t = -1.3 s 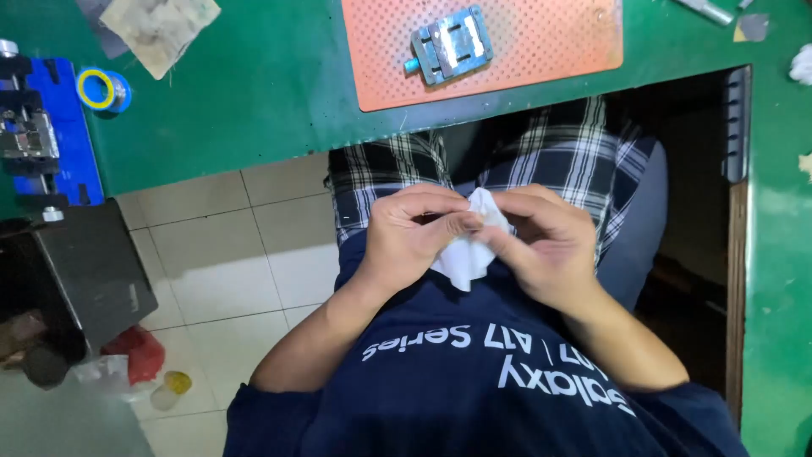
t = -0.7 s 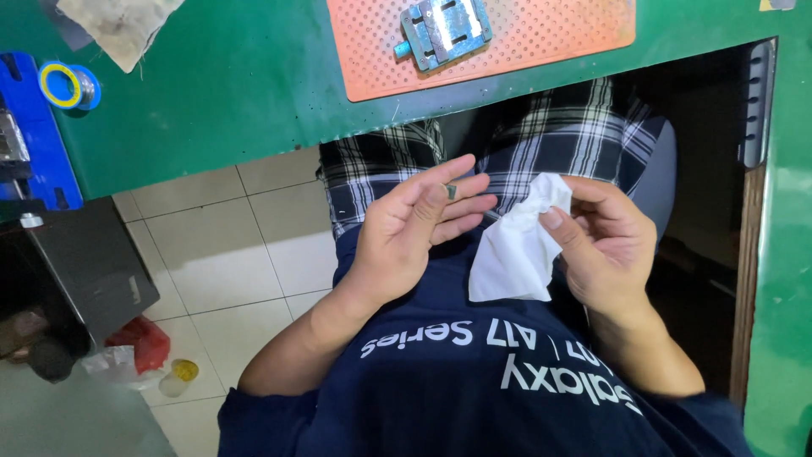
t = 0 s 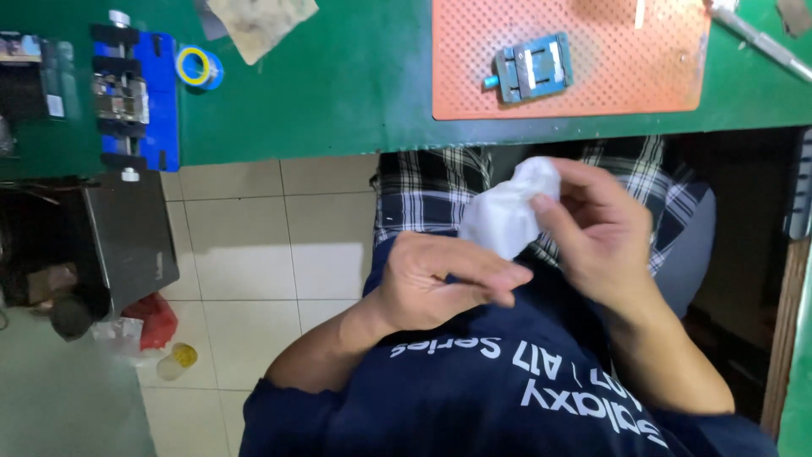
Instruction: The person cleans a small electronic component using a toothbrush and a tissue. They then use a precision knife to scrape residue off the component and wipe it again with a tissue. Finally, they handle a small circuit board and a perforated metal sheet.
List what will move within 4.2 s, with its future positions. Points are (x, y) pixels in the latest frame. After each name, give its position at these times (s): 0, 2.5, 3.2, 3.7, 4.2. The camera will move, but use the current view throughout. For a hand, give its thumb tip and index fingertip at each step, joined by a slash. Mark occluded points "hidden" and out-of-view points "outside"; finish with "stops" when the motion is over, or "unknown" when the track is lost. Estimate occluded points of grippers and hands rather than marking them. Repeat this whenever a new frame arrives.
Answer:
small dark chip: hidden (514, 99) (529, 82) (540, 69) hidden
white tissue: (507, 213) outside stops
purple and white toothbrush: hidden hidden (584, 131) (585, 148) (611, 128)
left hand: (509, 299)/(512, 286) (514, 112)/(503, 88) (560, 94)/(544, 81) (546, 71)/(534, 47) (562, 93)/(559, 55)

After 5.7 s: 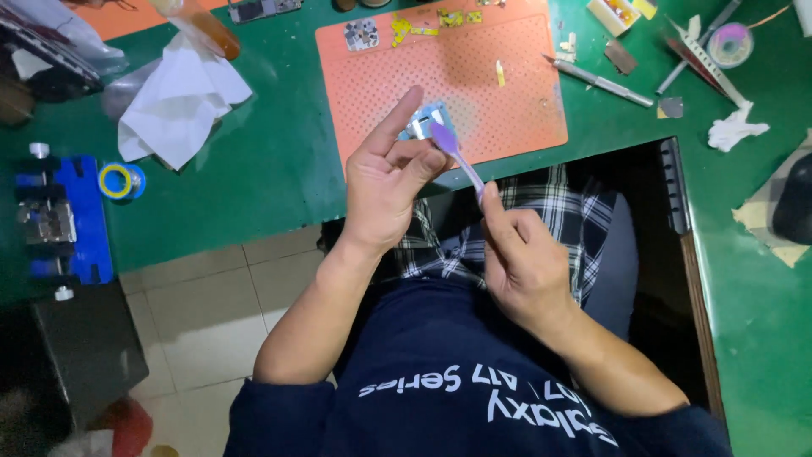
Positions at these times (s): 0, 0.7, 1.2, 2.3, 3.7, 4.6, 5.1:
small dark chip: hidden hidden hidden hidden (432, 153) (411, 142) (419, 170)
purple and white toothbrush: (478, 187) (475, 202) (491, 184) (485, 191) (480, 198) (496, 189) (513, 214)
left hand: (439, 153)/(411, 99) (438, 160)/(432, 135) (436, 144)/(435, 125) (439, 146)/(434, 137) (434, 167)/(415, 142) (403, 154)/(375, 116) (409, 183)/(395, 124)
right hand: (496, 225)/(487, 195) (487, 231)/(482, 198) (498, 222)/(495, 190) (490, 234)/(486, 199) (489, 239)/(483, 208) (504, 227)/(500, 198) (514, 251)/(518, 221)

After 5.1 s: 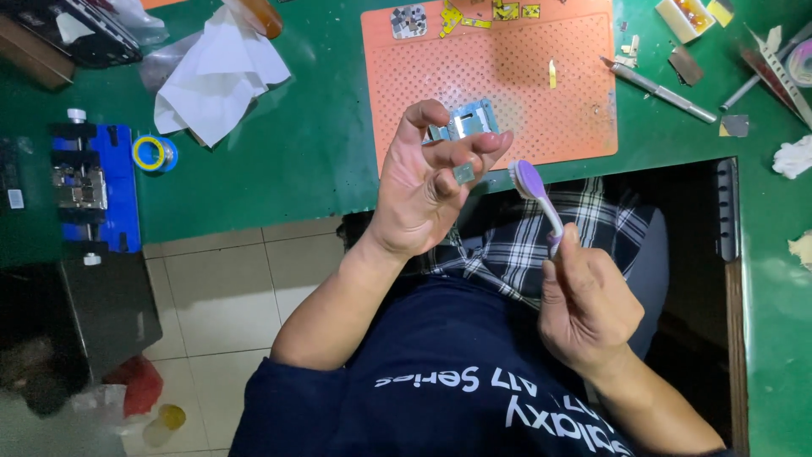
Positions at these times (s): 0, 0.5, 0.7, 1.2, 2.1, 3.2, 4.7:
small dark chip: (463, 173) (477, 175) (474, 178) (483, 177) (488, 160) (178, 193) hidden
white tissue: (219, 76) (219, 76) (219, 76) (219, 76) (219, 76) (219, 76) (675, 167)
purple and white toothbrush: (554, 226) (528, 235) (522, 239) (554, 223) (530, 213) hidden outside
left hand: (452, 186)/(442, 121) (475, 185)/(455, 95) (476, 189)/(453, 86) (484, 188)/(398, 100) (486, 167)/(431, 75) (184, 202)/(58, 185) (798, 74)/outside
right hand: (550, 264)/(560, 234) (527, 262)/(538, 235) (526, 263)/(536, 237) (555, 253)/(566, 225) (531, 247)/(544, 217) (697, 107)/(719, 74) outside/(779, 63)

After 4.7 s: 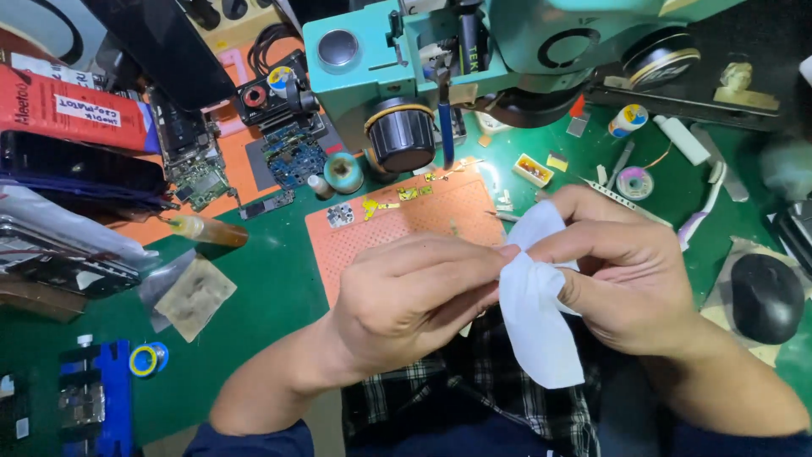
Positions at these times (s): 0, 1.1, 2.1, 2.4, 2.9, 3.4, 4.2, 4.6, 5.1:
small dark chip: hidden hidden (488, 246) (491, 239) (487, 257) (493, 262) (491, 251) (497, 246) (498, 249)
white tissue: (539, 298) (514, 247) (501, 271) (507, 265) (523, 253) (509, 229) (501, 220) (497, 211) (496, 222)
left hand: (505, 291)/(506, 263) (470, 247)/(474, 241) (483, 268)/(488, 205) (477, 264)/(478, 238) (489, 269)/(483, 248) (480, 261)/(478, 256) (482, 264)/(474, 253) stops
right hand: (541, 277)/(524, 260) (504, 256)/(500, 240) (525, 252)/(510, 240) (520, 242)/(502, 235) (530, 254)/(503, 250) (504, 271)/(512, 246) (508, 257)/(503, 236) (503, 260)/(505, 233) (521, 232)/(503, 241)

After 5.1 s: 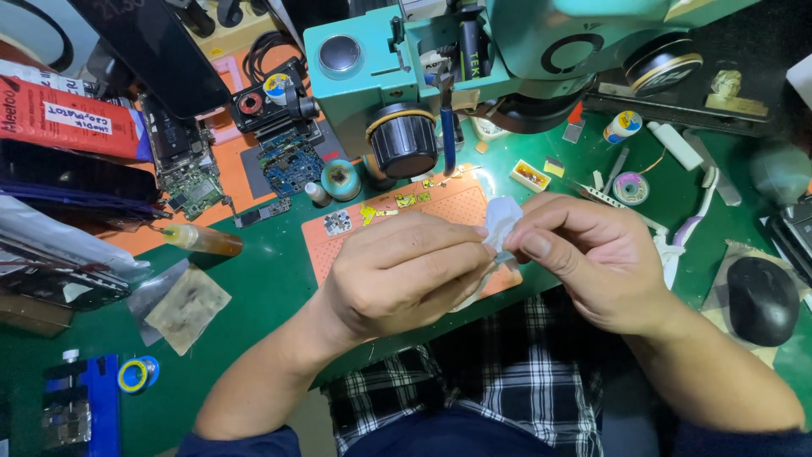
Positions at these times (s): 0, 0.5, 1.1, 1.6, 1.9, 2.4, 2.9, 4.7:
small dark chip: (505, 255) (513, 247) (522, 238) (508, 260) (512, 257) (505, 273) (496, 281) hidden
white tissue: (499, 228) (502, 274) (455, 247) (485, 239) (484, 240) (505, 273) (505, 255) (272, 378)
left hand: (488, 267)/(486, 256) (488, 260)/(487, 253) (448, 248)/(423, 279) (505, 268)/(500, 248) (504, 273)/(502, 254) (501, 276)/(497, 266) (500, 276)/(498, 266) (246, 373)/(253, 348)
right hand: (528, 238)/(509, 247) (511, 272)/(508, 238) (537, 233)/(525, 237) (518, 247)/(507, 260) (534, 253)/(506, 247) (523, 264)/(523, 247) (519, 288)/(517, 273) (569, 270)/(566, 277)

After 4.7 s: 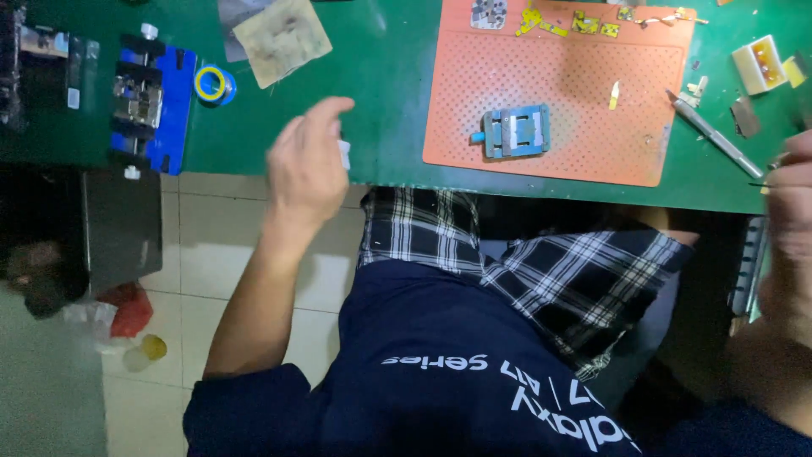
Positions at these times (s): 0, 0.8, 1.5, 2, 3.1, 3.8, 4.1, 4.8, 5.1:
small dark chip: hidden (683, 95) (628, 96) (631, 106) (601, 71) (608, 88) (624, 96) (636, 79) (641, 52)
white tissue: (343, 155) (309, 69) stops
silver precision knife: (717, 137) (717, 137) (717, 137) (717, 137) (717, 137) (723, 122) (709, 112) (787, 153) (716, 136)
left hand: (331, 128)/(346, 105) (638, 115)/(683, 76) (608, 111)/(631, 91) (611, 121)/(638, 95) (595, 67)/(603, 56) (605, 101)/(601, 79) (618, 101)/(619, 88) (633, 78)/(631, 67) (627, 63)/(635, 42)
right hand: (786, 172)/(762, 183) (678, 120)/(695, 98) (621, 99)/(659, 80) (625, 104)/(660, 87) outside (723, 141)/(735, 130) (698, 124)/(715, 111) (718, 180)/(785, 133) (702, 144)/(692, 139)

